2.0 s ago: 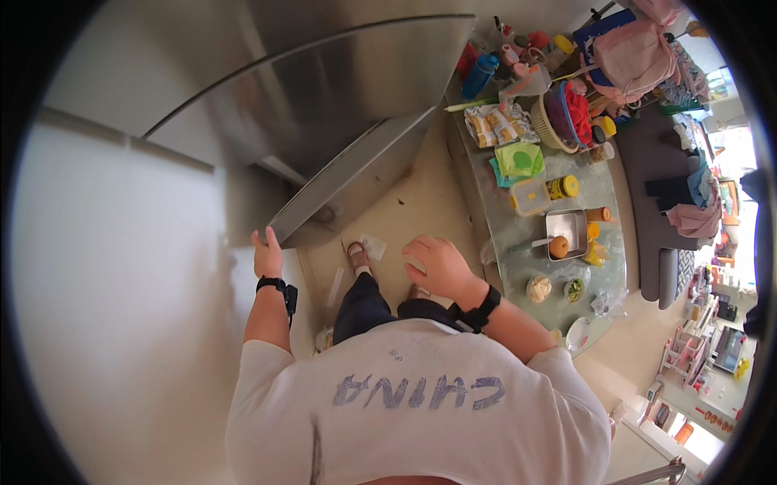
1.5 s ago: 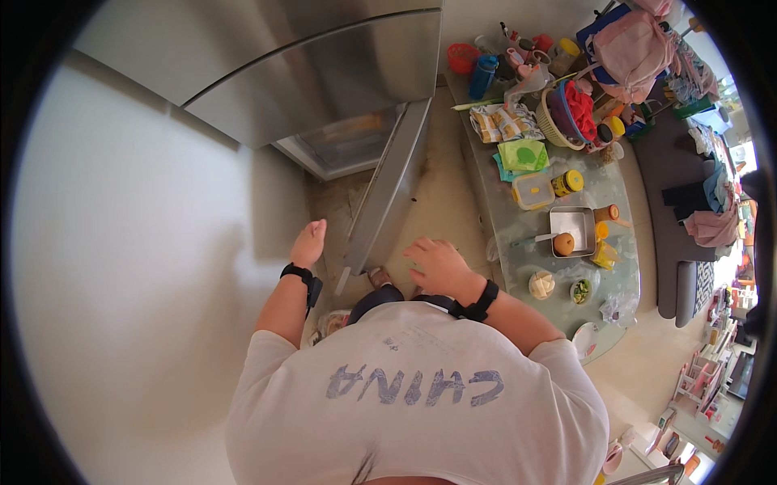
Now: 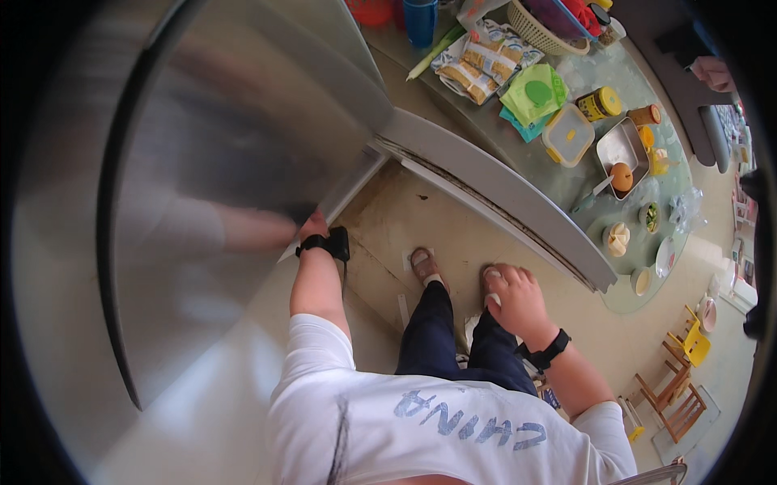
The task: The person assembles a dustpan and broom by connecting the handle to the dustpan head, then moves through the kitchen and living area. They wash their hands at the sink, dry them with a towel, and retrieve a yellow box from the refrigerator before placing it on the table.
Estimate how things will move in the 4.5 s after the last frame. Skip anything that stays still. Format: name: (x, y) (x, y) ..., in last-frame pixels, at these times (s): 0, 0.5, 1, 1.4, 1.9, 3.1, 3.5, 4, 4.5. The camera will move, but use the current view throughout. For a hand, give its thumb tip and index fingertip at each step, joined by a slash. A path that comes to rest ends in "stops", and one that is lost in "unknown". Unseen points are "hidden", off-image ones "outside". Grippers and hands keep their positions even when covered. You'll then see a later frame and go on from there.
clear plastic freezer drawer: (339, 190) (339, 221) (342, 237) (356, 222) stops
yellow food box: hidden (344, 201) (344, 201) (354, 202) (364, 197) (367, 196) (367, 196) (363, 199) (356, 213)
left hand: (298, 204)/(298, 198) (319, 232)/(332, 232) (349, 242)/(361, 260) (341, 212)/(342, 219) (346, 202)/(348, 205) (347, 200)/(347, 200) (335, 197)/(340, 198) (330, 199)/(337, 197) (317, 211)/(329, 212)
right hand: (496, 298)/(495, 281) (504, 285)/(504, 264) (507, 278)/(508, 257) (500, 278)/(498, 261) (487, 291)/(487, 271) (488, 309)/(504, 268) (499, 296)/(513, 256) (503, 291)/(513, 253) (506, 278)/(511, 244)

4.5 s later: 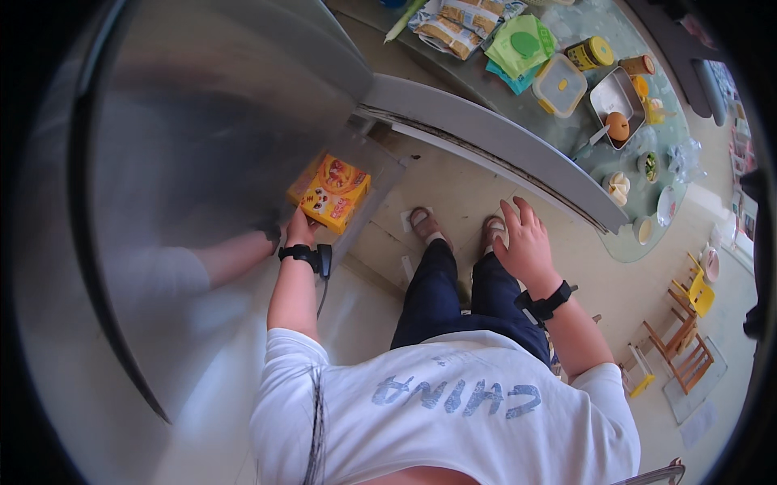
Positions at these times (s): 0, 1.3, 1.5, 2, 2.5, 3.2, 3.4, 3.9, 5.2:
silver lower refrigerator door: (500, 139) (500, 139) (500, 139) (500, 139) (500, 139) (500, 139) (500, 139) (500, 139) (449, 226)
clear plastic freezer drawer: (352, 194) (352, 194) (352, 194) (352, 194) (352, 194) (329, 214) (329, 211) (312, 176) (376, 311)
yellow food box: (334, 192) (608, 272) (607, 248) (613, 227) stops
left hand: (296, 194)/(309, 192) (513, 260)/(497, 224) (502, 262)/(490, 225) (533, 277)/(531, 239) (427, 252)/(412, 229) (379, 240)/(366, 233) (372, 228)/(363, 225) (310, 191)/(287, 189) (516, 300)/(503, 277)
right hand: (503, 242)/(505, 204) (588, 275)/(591, 269) (589, 252)/(589, 251) (598, 235)/(597, 235) (516, 267)/(513, 244) (505, 254)/(522, 216) (506, 260)/(519, 225) (511, 282)/(513, 271) (563, 298)/(563, 288)

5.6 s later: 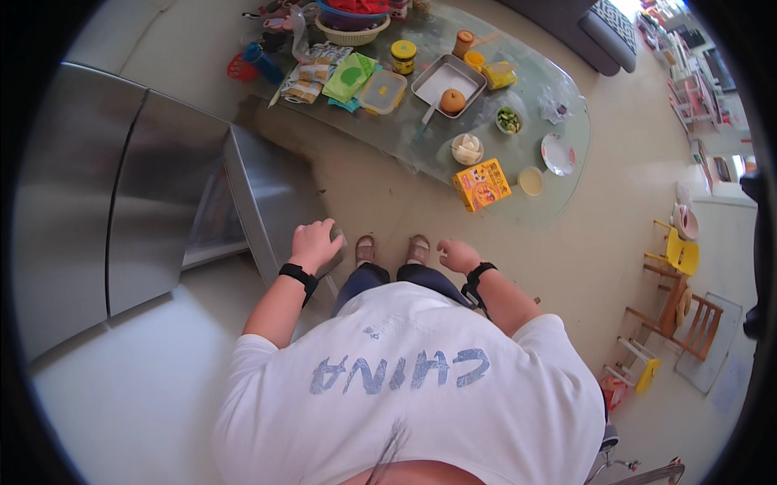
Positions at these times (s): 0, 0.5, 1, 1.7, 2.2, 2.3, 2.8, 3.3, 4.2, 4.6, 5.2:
silver lower refrigerator door: (270, 206) (255, 191) (255, 191) hidden hidden hidden hidden hidden hidden hidden hidden
left hand: (338, 238)/(331, 226) (353, 231)/(353, 228) (453, 264)/(450, 259) (549, 306)/(546, 298) (607, 278)/(607, 276) (621, 276)/(620, 274) (652, 328)/(652, 318) (640, 400)/(642, 398) outside outside outside
right hand: (442, 258)/(439, 250) (439, 274)/(442, 272) (486, 325)/(488, 324) (529, 348)/(530, 349) (586, 332)/(589, 329) (598, 336)/(600, 336) (605, 390)/(600, 394) (597, 439)/(594, 441) outside outside outside

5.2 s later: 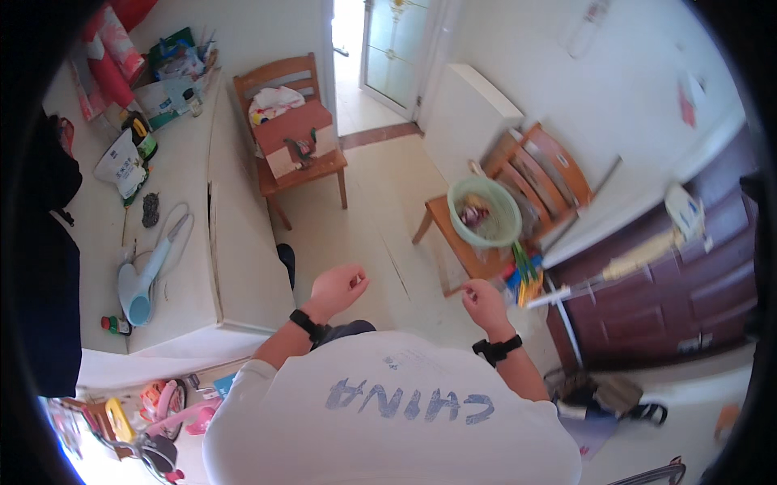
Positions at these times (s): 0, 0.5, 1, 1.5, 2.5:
left hand: (364, 284)/(359, 284) (366, 144)/(363, 145) (395, 85)/(394, 85) (382, 51)/(381, 52) (336, 28)/(334, 29)
right hand: (466, 294)/(467, 290) (421, 145)/(421, 144) (433, 94)/(433, 95) (407, 51)/(407, 52) (352, 27)/(350, 27)

